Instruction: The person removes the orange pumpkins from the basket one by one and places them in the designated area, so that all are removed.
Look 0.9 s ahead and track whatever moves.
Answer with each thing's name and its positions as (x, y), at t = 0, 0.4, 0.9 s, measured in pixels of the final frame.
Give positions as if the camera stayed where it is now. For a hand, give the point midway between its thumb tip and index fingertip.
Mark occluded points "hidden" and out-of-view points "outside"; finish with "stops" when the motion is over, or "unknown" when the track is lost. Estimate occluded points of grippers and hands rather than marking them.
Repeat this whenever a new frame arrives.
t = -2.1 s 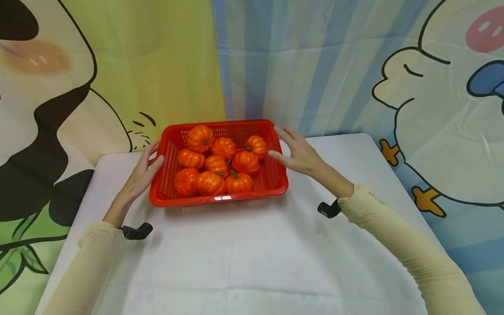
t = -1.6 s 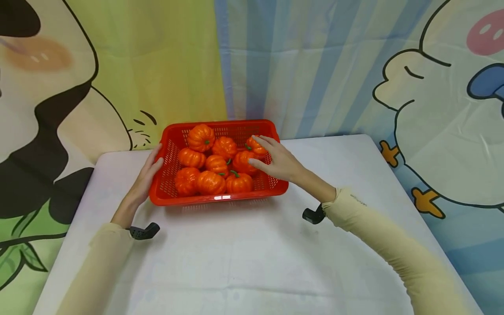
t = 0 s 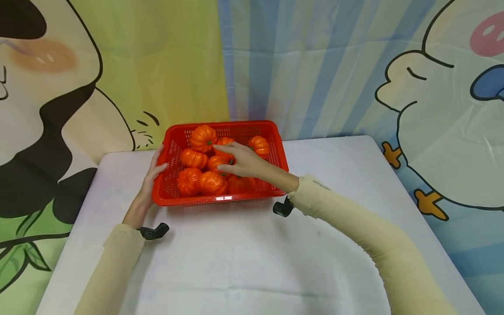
right hand: (213, 157) (204, 145) (201, 136)

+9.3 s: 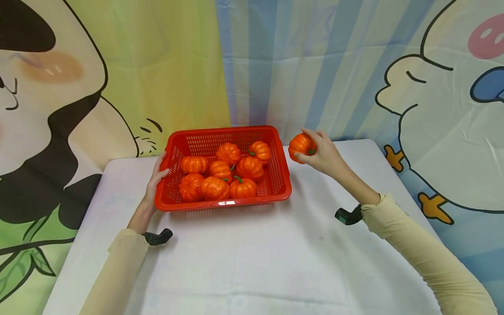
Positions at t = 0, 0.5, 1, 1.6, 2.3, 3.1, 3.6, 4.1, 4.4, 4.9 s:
right hand: (299, 141) (302, 145) (302, 144) (304, 144) (309, 146) (305, 149) (300, 150) stops

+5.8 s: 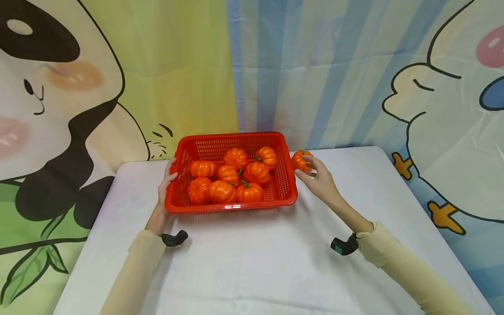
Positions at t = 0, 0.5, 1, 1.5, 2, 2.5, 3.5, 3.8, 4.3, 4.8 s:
small orange pumpkin: (222, 192) (222, 192) (222, 192) (222, 192) (222, 192) (221, 192) (230, 179) (247, 175) (280, 158) (312, 151)
right hand: (297, 164) (281, 175) (261, 181) (240, 186) (223, 186) (213, 190) (225, 177) (241, 170) (280, 153) (315, 146)

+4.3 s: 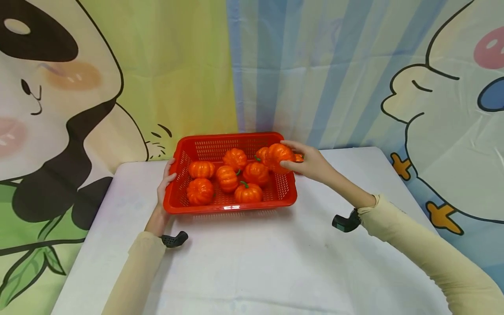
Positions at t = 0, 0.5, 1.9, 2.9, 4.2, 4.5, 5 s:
small orange pumpkin: (280, 158) (311, 152) (319, 153) (323, 150) (326, 145) stops
right hand: (279, 153) (314, 146) (324, 146) (327, 148) (329, 146) (329, 143) (330, 141)

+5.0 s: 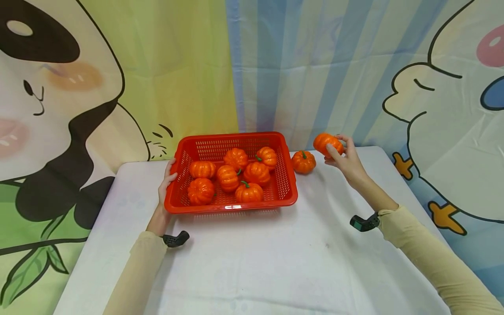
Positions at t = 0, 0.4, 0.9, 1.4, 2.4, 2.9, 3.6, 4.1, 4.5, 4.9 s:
small orange pumpkin: (328, 145) (329, 148) (328, 150) (327, 151) (327, 153) (328, 155) (329, 159) stops
right hand: (331, 141) (332, 144) (329, 147) (328, 149) (327, 151) (328, 154) (330, 157) (331, 161) (332, 150) (308, 160)

